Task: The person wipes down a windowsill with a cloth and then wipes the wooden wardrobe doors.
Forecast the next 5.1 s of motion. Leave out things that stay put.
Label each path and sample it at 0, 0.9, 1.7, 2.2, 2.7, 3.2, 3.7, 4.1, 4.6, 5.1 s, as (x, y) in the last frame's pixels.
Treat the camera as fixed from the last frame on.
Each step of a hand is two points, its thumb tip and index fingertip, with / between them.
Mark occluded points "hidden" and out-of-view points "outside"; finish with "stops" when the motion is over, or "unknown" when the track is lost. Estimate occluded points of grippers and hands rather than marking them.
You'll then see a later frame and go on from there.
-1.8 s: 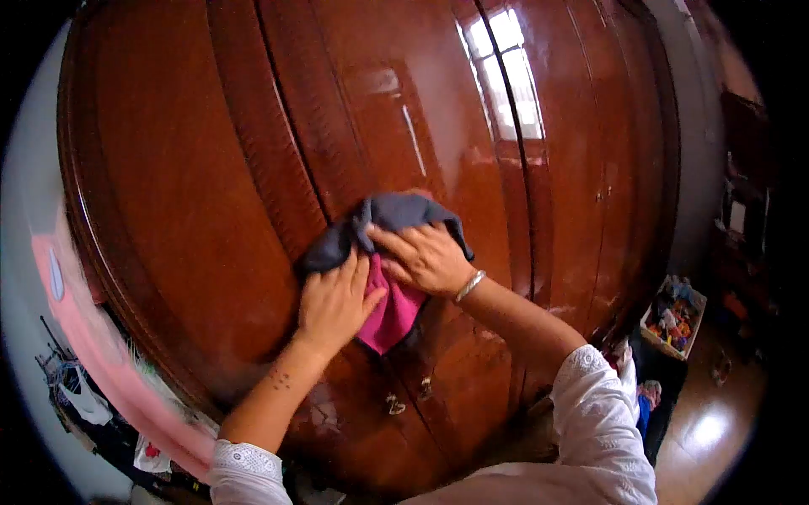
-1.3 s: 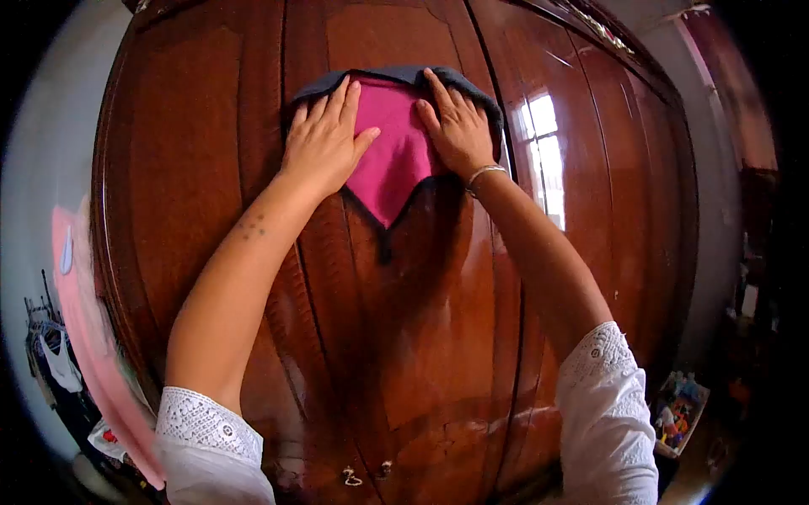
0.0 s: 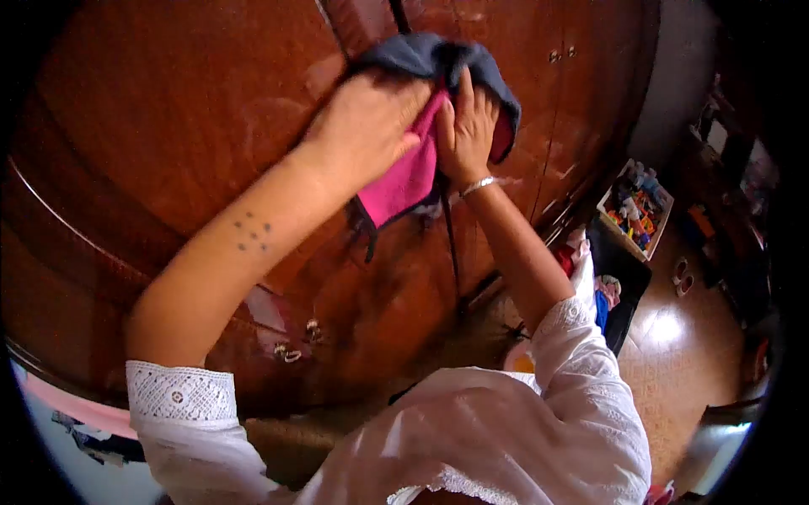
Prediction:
pink and grey cloth: (417, 133) (346, 253) outside outside outside outside outside (560, 33) (555, 66) (464, 189)
left hand: (416, 142)/(421, 79) (325, 270)/(360, 218) outside outside unknown
right hand: (437, 101)/(462, 64) (357, 266)/(392, 234) outside outside unknown

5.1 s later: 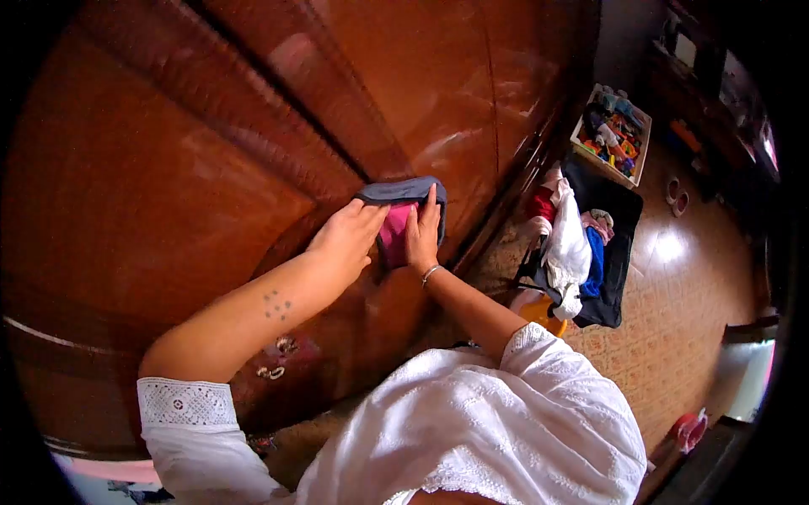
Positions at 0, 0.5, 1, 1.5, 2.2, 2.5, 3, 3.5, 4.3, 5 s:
pink and grey cloth: (401, 217) (338, 243) (317, 311) (292, 397) (242, 432) (237, 425) (260, 347) (263, 314) (269, 343) (262, 338)
left hand: (365, 260)/(381, 214) (327, 316)/(310, 272) (355, 374)/(327, 349) (301, 411)/(281, 402) (248, 429)/(216, 431) (247, 427)/(214, 432) (261, 312)/(220, 298) (268, 281)/(240, 265) (270, 311)/(260, 290) (266, 316)/(258, 293)
right hand: (410, 205)/(435, 184) (348, 245)/(353, 204) (334, 310)/(305, 283) (310, 394)/(293, 383) (280, 439)/(259, 419) (292, 434)/(264, 413) (332, 389)/(312, 353) (347, 374)/(326, 335) (356, 382)/(341, 351) (341, 378)/(327, 352)

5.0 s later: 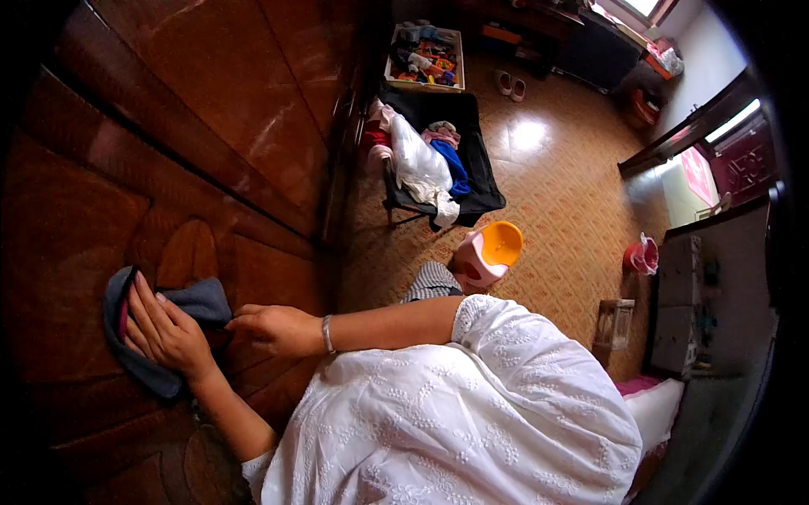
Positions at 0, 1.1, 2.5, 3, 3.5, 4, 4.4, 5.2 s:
pink and grey cloth: (162, 328) (160, 101) (92, 215) (99, 143) (110, 153) (148, 104) (147, 68) hidden
black folding chair with clothes: (432, 158) (429, 160) (481, 173) stops
left hand: (152, 294)/(138, 273) (156, 70)/(138, 43) (97, 194)/(81, 185) (112, 129)/(100, 113) (122, 132)/(113, 113) (155, 99)/(151, 81) (148, 75)/(150, 59) unknown
right hand: (256, 346)/(230, 326) (373, 185)/(385, 192) (430, 198)/(439, 198) (299, 131)/(302, 131) (136, 169)/(133, 164) (167, 98)/(169, 82) (158, 58)/(164, 44) unknown

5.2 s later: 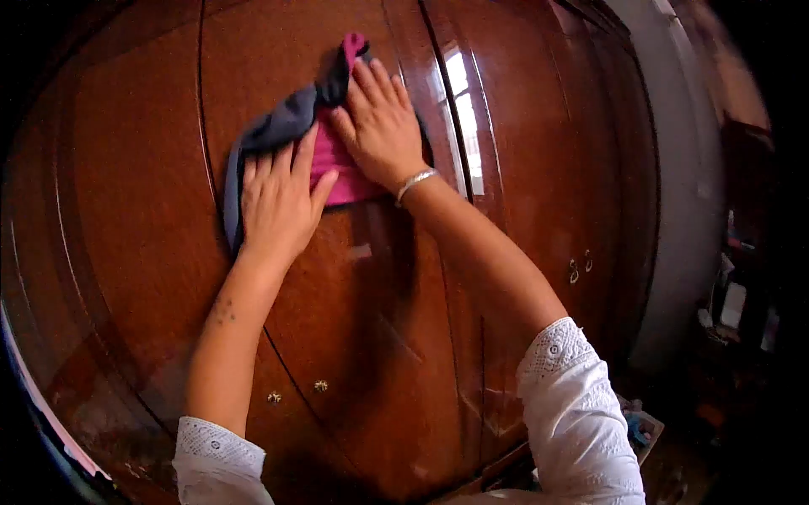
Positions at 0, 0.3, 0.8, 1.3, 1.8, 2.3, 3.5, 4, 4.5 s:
pink and grey cloth: (322, 149) (357, 207) (309, 87) (415, 220) (490, 326) (466, 439) (545, 336) (558, 172) (565, 115)
left hand: (333, 178)/(315, 129) (364, 256)/(355, 193) (278, 69)/(243, 45) unknown
right hand: (337, 117)/(350, 81) (370, 179)/(368, 151) (340, 57)/(348, 17) unknown

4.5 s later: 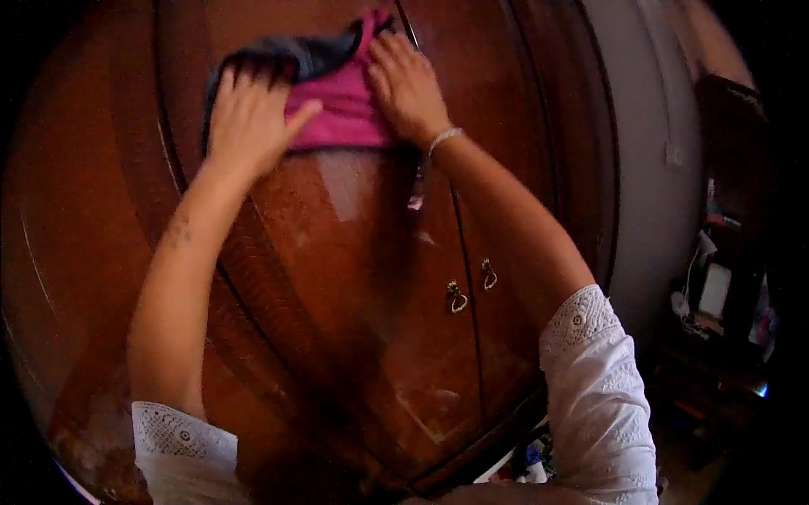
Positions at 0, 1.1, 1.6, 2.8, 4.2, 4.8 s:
pink and grey cloth: (326, 98) (401, 370) (420, 429) (183, 279) (518, 129) (532, 281)
left hand: (316, 113)/(284, 74) (402, 394)/(397, 378) (400, 451)/(405, 442) (198, 306)/(177, 273) (525, 123)/(515, 95) (529, 283)/(537, 262)
right hand: (368, 79)/(368, 52) (424, 365)/(441, 333) (431, 417)/(451, 404) (207, 282)/(211, 247) (531, 126)/(532, 114) (531, 291)/(532, 283)

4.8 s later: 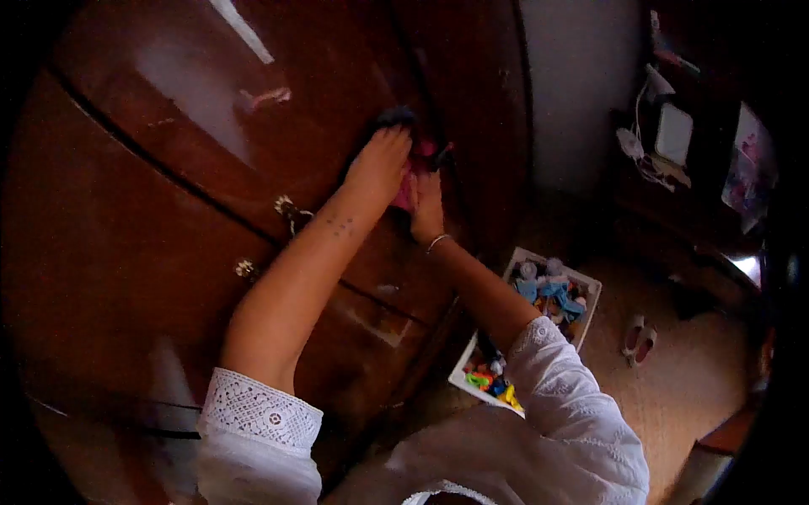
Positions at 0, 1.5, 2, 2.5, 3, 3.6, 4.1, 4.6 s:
pink and grey cloth: (408, 162) (376, 308) (310, 365) (349, 391) (385, 332) (408, 124) (420, 230) (353, 319)
left hand: (402, 167)/(406, 135) (361, 346)/(363, 326) (309, 390)/(302, 385) (350, 423)/(341, 415) (383, 379)/(373, 354) (413, 213)/(395, 175) (408, 275)/(409, 255) (370, 344)/(356, 324)
right hand: (411, 174)/(412, 162) (380, 311)/(378, 301) (322, 375)/(300, 358) (364, 380)/(370, 355) (401, 313)/(401, 302) (367, 94)/(377, 64) (413, 234)/(420, 207) (365, 337)/(359, 320)

